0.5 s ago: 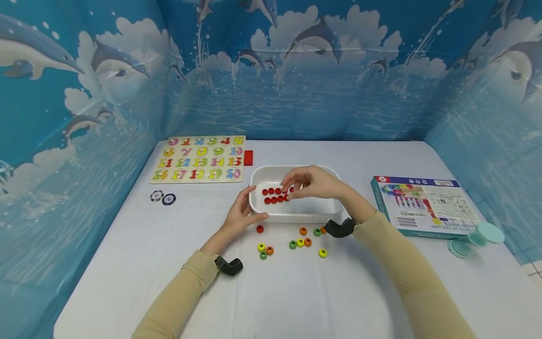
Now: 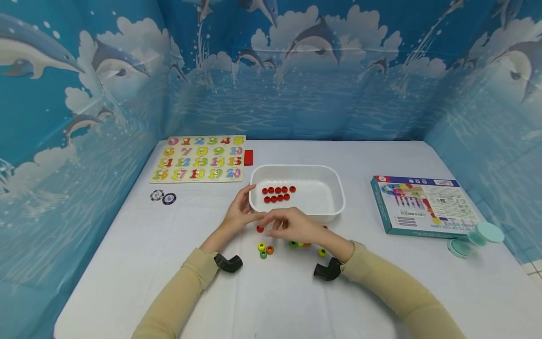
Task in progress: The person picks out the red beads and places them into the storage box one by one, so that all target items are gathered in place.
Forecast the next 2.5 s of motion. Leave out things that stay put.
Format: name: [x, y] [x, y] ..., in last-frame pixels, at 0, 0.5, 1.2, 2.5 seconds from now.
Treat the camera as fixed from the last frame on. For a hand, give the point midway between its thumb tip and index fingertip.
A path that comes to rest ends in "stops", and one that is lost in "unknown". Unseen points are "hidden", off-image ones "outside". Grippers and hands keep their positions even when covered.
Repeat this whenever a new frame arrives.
red bead: [260, 229] [260, 229] [281, 225] [292, 197]
right hand: [272, 231] [267, 233] [285, 226] [297, 197]

